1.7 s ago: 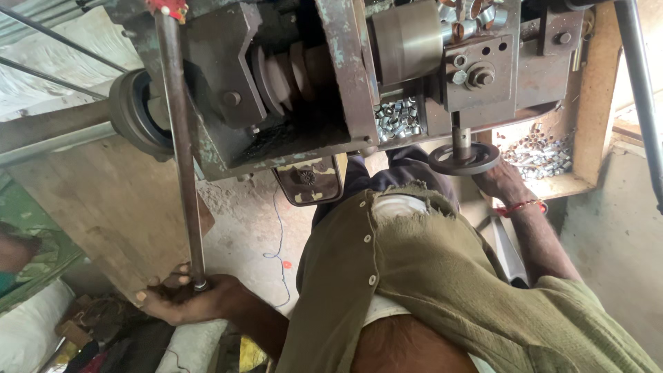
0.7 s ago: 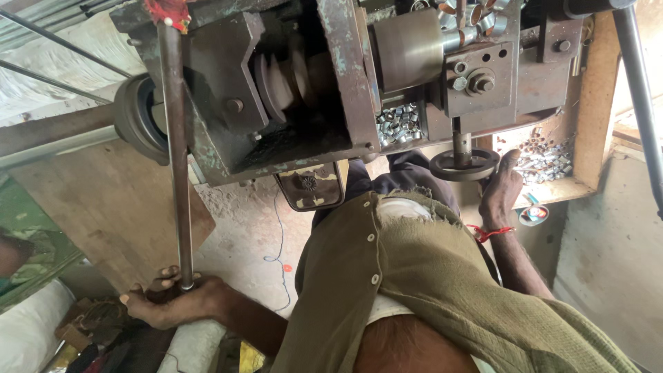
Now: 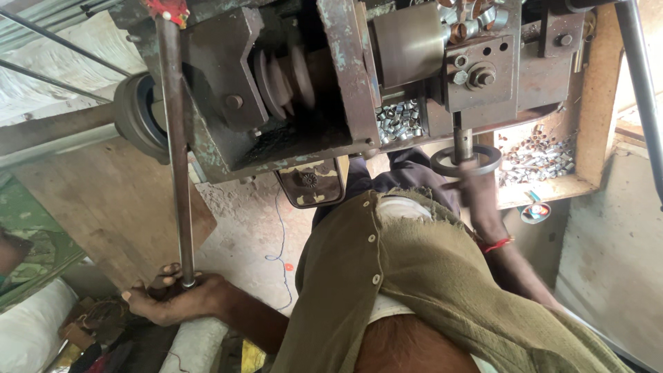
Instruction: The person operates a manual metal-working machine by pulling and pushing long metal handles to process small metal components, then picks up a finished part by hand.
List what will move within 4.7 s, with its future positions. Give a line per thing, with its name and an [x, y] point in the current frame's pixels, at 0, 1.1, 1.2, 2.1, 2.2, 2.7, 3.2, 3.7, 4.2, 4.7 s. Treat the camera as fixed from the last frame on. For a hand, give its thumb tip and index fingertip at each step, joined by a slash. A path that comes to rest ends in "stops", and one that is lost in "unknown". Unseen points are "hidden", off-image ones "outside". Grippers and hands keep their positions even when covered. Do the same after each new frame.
left hand: [126, 296]/[138, 277] [126, 296]/[135, 278] [123, 298]/[134, 279] [125, 295]/[136, 274] [125, 297]/[135, 276] [124, 296]/[130, 278] [184, 280]/[147, 296] [119, 298]/[135, 281] [120, 295]/[143, 281] [124, 295]/[140, 276]
right hand: [466, 168]/[459, 172] [472, 182]/[460, 173] [474, 168]/[468, 155] [527, 147]/[496, 172] [527, 145]/[493, 169] [447, 160]/[446, 160] [463, 162]/[450, 161] [470, 158]/[470, 151] [519, 149]/[483, 165] [526, 143]/[487, 154]

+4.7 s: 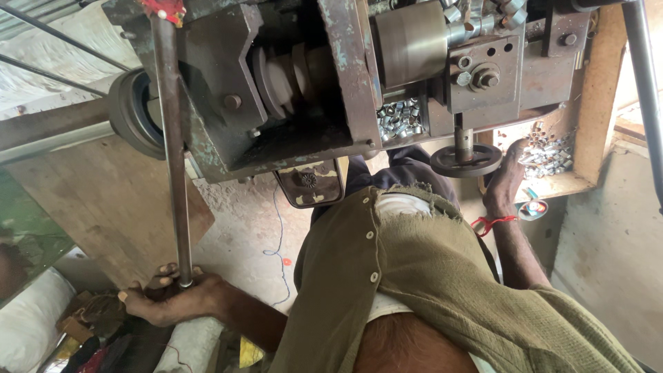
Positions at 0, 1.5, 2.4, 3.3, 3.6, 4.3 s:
left hand: [123, 294]/[138, 274] [119, 294]/[134, 277] [122, 291]/[135, 270] [154, 276]/[125, 283] [120, 295]/[132, 272] [120, 294]/[136, 274]
right hand: [529, 143]/[489, 154] [467, 162]/[461, 155] [527, 149]/[487, 159] [445, 170]/[438, 162] [436, 185]/[426, 174] [516, 154]/[484, 154]

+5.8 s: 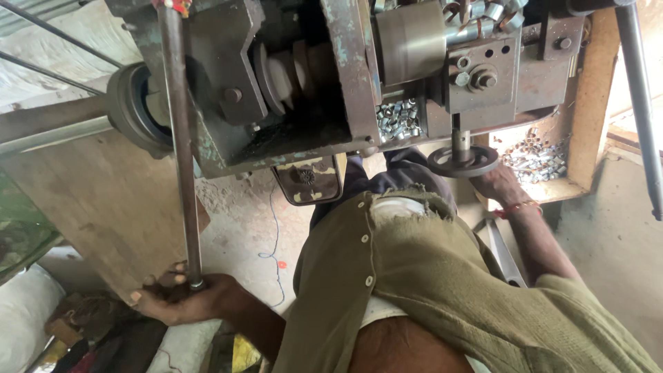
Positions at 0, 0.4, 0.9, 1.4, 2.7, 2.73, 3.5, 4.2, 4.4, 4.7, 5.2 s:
left hand: [173, 273]/[139, 296] [113, 294]/[132, 278] [118, 291]/[136, 276] [117, 291]/[131, 276] [114, 293]/[133, 270] [113, 294]/[132, 271] [116, 293]/[134, 274] [118, 291]/[135, 275] [115, 291]/[133, 277] [136, 298]/[143, 276] [112, 296]/[129, 277]
right hand: [458, 165]/[450, 161] [470, 181]/[462, 174] [506, 156]/[478, 159] [523, 146]/[489, 169] [462, 181]/[453, 174] [465, 177]/[458, 170] [523, 152]/[491, 168] [437, 163]/[440, 164] [486, 179]/[473, 183] [452, 165]/[446, 161] [467, 160]/[464, 156]

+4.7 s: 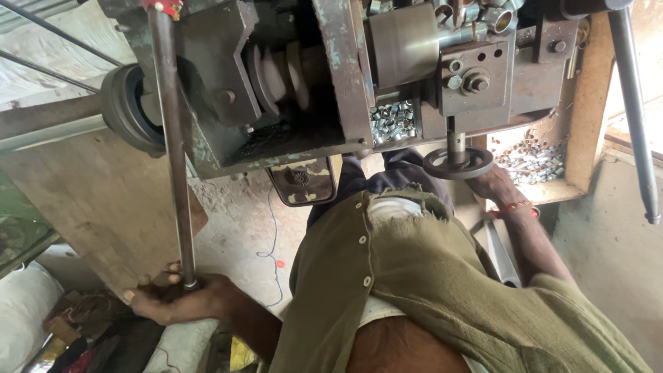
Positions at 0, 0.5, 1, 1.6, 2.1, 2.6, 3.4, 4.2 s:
left hand: [132, 299]/[139, 277] [108, 297]/[126, 279] [111, 295]/[129, 274] [116, 295]/[130, 277] [118, 292]/[132, 275] [109, 300]/[127, 278] stops
right hand: [448, 166]/[442, 161] [463, 161]/[460, 157] [511, 154]/[476, 162] [503, 151]/[478, 176] [468, 181]/[455, 185] [446, 168]/[441, 162] [512, 151]/[477, 162] [427, 172]/[425, 174]

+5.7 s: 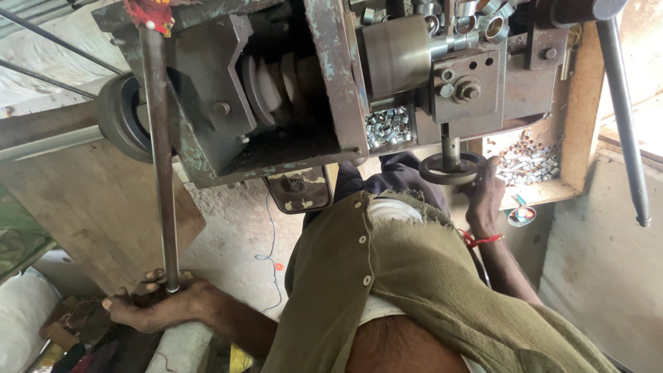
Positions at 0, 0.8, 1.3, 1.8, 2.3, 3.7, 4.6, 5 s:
right hand: [498, 160]/[469, 163] [449, 179]/[441, 188] [423, 190]/[416, 177] [439, 193]/[433, 188] [489, 169]/[458, 181] [440, 192]/[431, 193] [432, 184]/[427, 184] [509, 156]/[472, 177]

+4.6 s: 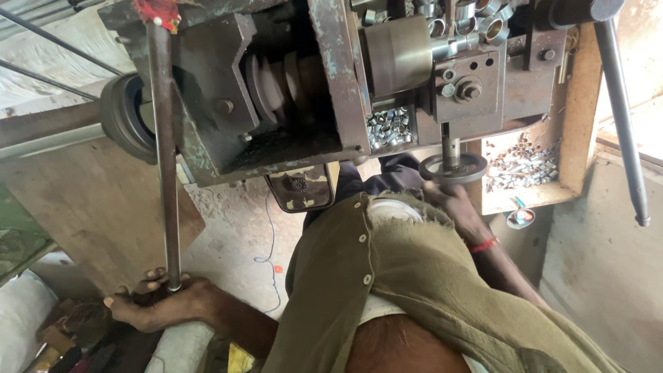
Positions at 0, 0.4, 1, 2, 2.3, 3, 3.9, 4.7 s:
black metal handwheel: [453, 168] [453, 169] [454, 169] [454, 167] [451, 168] [451, 165] [456, 168] [436, 153]
left hand: [106, 302]/[122, 285] [108, 302]/[120, 285] [113, 301]/[126, 284] [107, 303]/[123, 281] [105, 300]/[117, 280] [108, 300]/[124, 280] [124, 301]/[120, 282] [199, 275]/[206, 264]
right hand: [430, 185]/[426, 185] [507, 156]/[470, 178] [460, 172]/[449, 190] [434, 184]/[426, 178] [430, 177]/[427, 167] [506, 154]/[478, 180] [474, 187]/[455, 191] [447, 172]/[452, 165]

